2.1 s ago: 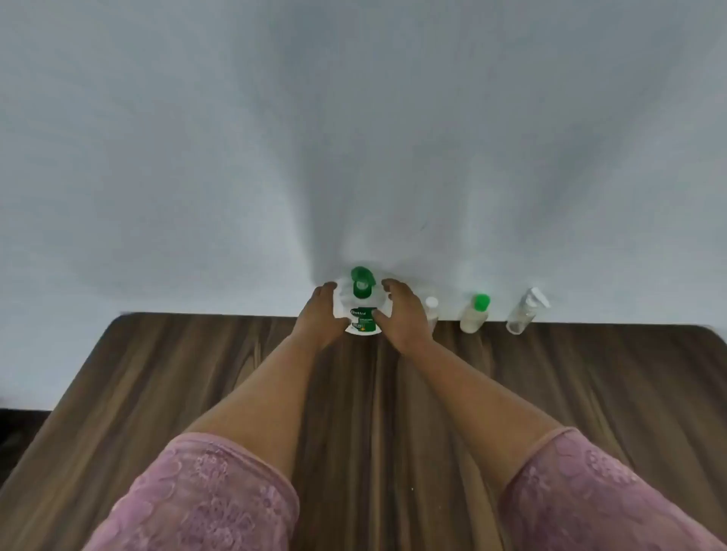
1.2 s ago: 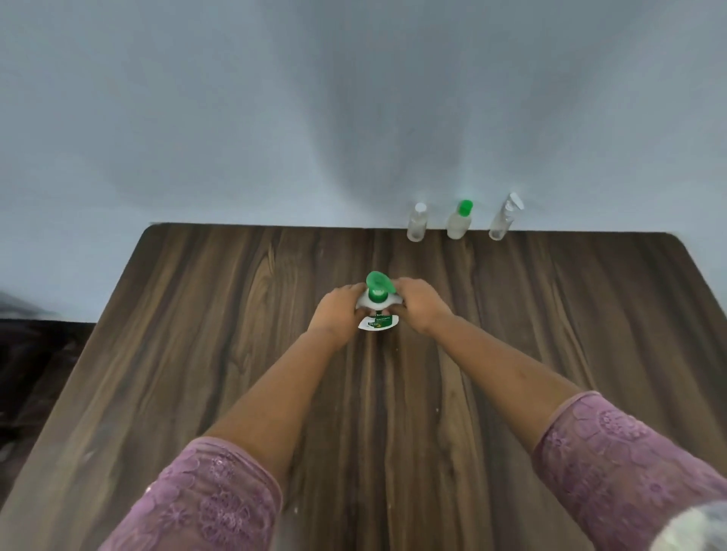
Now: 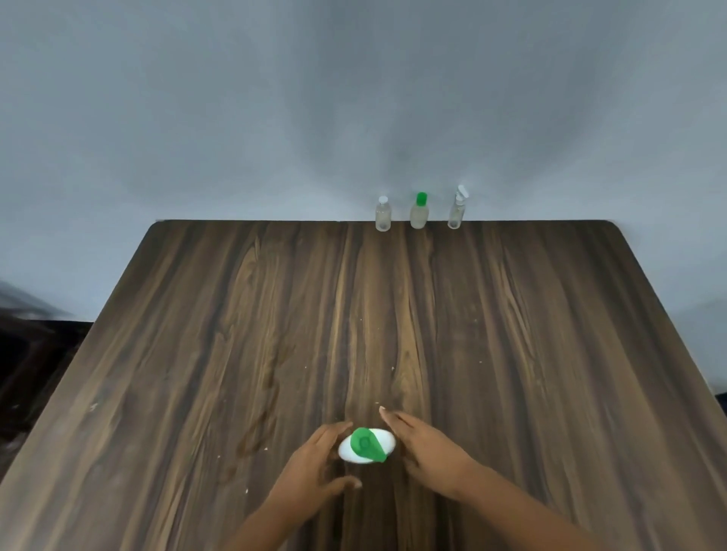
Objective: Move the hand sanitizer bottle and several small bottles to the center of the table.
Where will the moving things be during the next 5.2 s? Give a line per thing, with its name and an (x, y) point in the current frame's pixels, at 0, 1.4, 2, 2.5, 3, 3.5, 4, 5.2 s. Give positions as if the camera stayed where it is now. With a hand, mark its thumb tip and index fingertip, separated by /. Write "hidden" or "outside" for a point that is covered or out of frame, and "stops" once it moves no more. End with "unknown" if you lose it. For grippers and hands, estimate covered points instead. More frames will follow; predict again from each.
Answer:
small clear bottle with white cap: (383, 214) (403, 262) (419, 440) stops
small clear bottle with green cap: (419, 211) (419, 211) (419, 211) (419, 211) (419, 211) (420, 211) (432, 251) hidden
left hand: (366, 480)/(356, 424) (385, 281)/(397, 265) (363, 373)/(378, 360) (366, 371)/(381, 359) (390, 270)/(393, 256) (413, 227)/(409, 208) (407, 250)/(414, 238) (400, 258)/(404, 255)
right hand: (403, 446)/(382, 398) (399, 270)/(404, 257) (413, 455)/(416, 426) (440, 475)/(439, 411) (444, 286)/(457, 262) (414, 223)/(431, 212) (427, 257)/(431, 248) unknown

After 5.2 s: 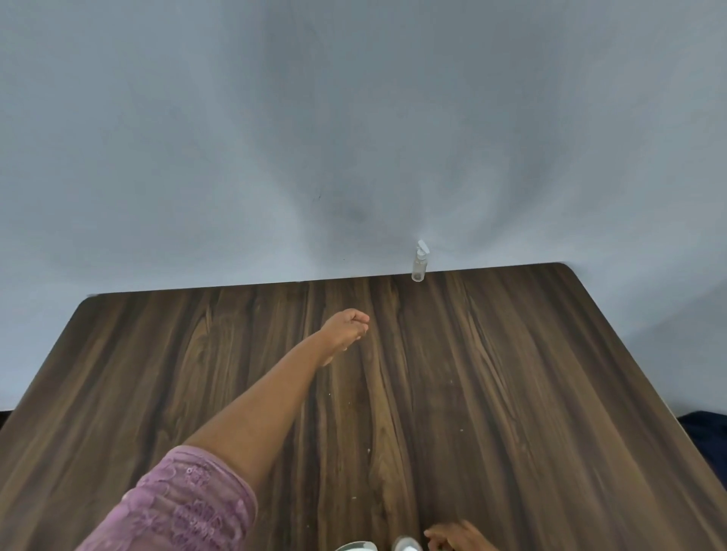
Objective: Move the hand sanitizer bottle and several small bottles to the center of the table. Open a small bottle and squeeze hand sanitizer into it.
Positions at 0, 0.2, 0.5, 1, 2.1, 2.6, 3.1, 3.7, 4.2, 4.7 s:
small clear bottle with red-bordered sticker: (419, 268) (419, 268) (419, 268) (419, 268) (454, 445) outside outside outside outside outside
white pump cap with dip tube: (423, 250) (423, 250) (423, 250) (422, 250) (467, 437) outside outside outside outside outside
left hand: (365, 328)/(369, 322) (366, 325)/(370, 321) (363, 325)/(369, 320) (353, 306)/(357, 300) (392, 367)/(398, 360) (371, 424)/(380, 413) (273, 515)/(276, 511) outside outside outside

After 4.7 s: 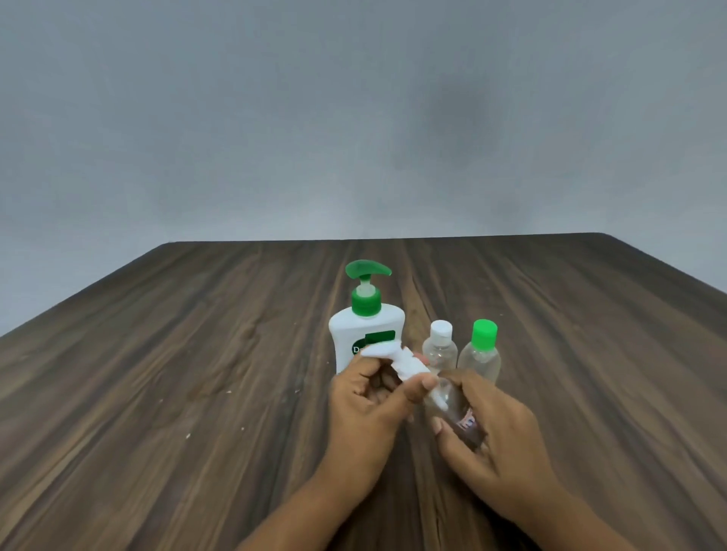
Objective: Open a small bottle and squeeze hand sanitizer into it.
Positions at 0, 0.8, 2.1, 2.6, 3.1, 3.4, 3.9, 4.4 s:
small clear bottle with red-bordered sticker: (458, 411) (439, 392) (421, 304) (411, 310) (410, 310) (408, 313) stops
white pump cap with dip tube: (406, 364) (263, 383) (256, 370) stops
left hand: (434, 379)/(424, 358) (286, 363)/(268, 387) (406, 314)/(375, 251) (394, 329)/(350, 262) (344, 274)/(347, 281) (353, 261)/(349, 270) (353, 256)/(347, 264) (359, 256)/(353, 274)
right hand: (430, 420)/(428, 385) (418, 406)/(424, 367) (425, 325)/(439, 286) (427, 332)/(440, 300) (433, 328)/(435, 301) (429, 333)/(435, 303) (434, 335)/(437, 303) (436, 335)/(436, 308)

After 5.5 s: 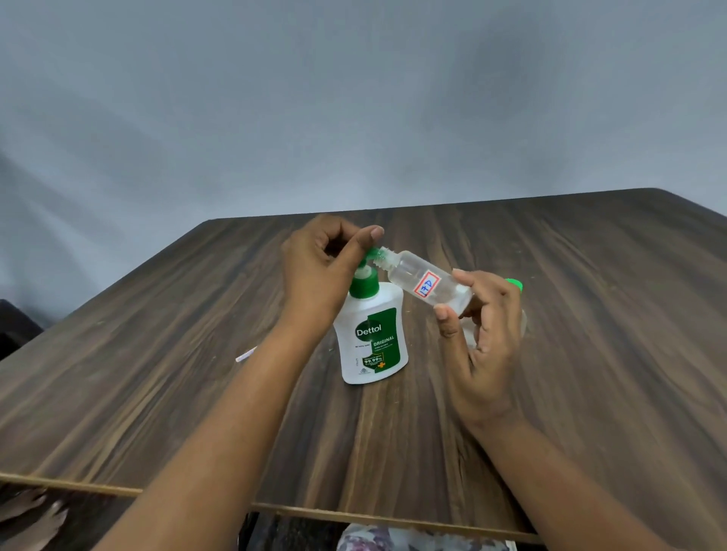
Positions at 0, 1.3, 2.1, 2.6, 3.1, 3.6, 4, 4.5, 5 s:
right hand: (449, 297)/(454, 276) (450, 300)/(454, 277) (437, 312)/(452, 290) (446, 306)/(456, 285) (443, 305)/(457, 283) (440, 305)/(454, 283) (446, 305)/(458, 282) stops

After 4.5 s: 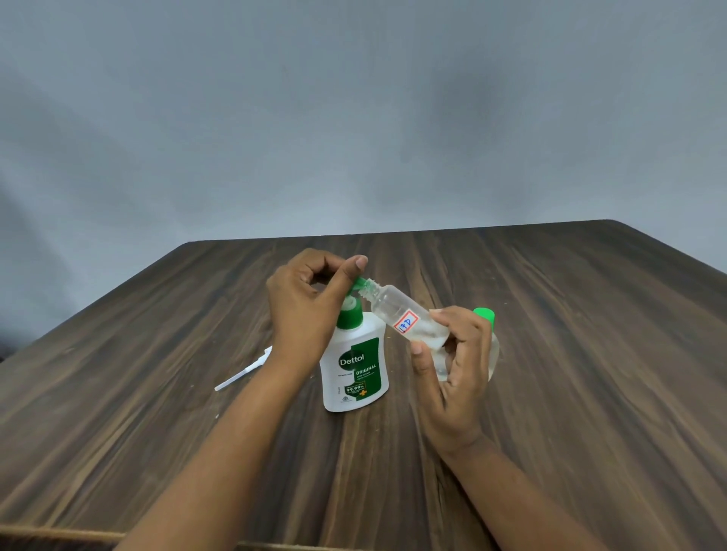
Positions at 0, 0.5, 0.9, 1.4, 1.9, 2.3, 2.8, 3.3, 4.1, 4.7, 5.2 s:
left hand: (359, 256)/(356, 276) (357, 256)/(356, 275) (357, 256)/(356, 276) (359, 258)/(355, 278) (355, 257)/(353, 279) (357, 259)/(354, 283) (365, 263)/(360, 282) (358, 275)/(358, 283) (349, 265)/(358, 272) stops
right hand: (426, 331)/(435, 311) (424, 332)/(436, 313) (419, 336)/(434, 316) (420, 339)/(432, 319) (415, 339)/(429, 320) (414, 342)/(429, 324) (417, 339)/(433, 321) (419, 341)/(435, 321) (402, 342)/(416, 322) (401, 341)/(417, 324) (402, 344)/(416, 329)

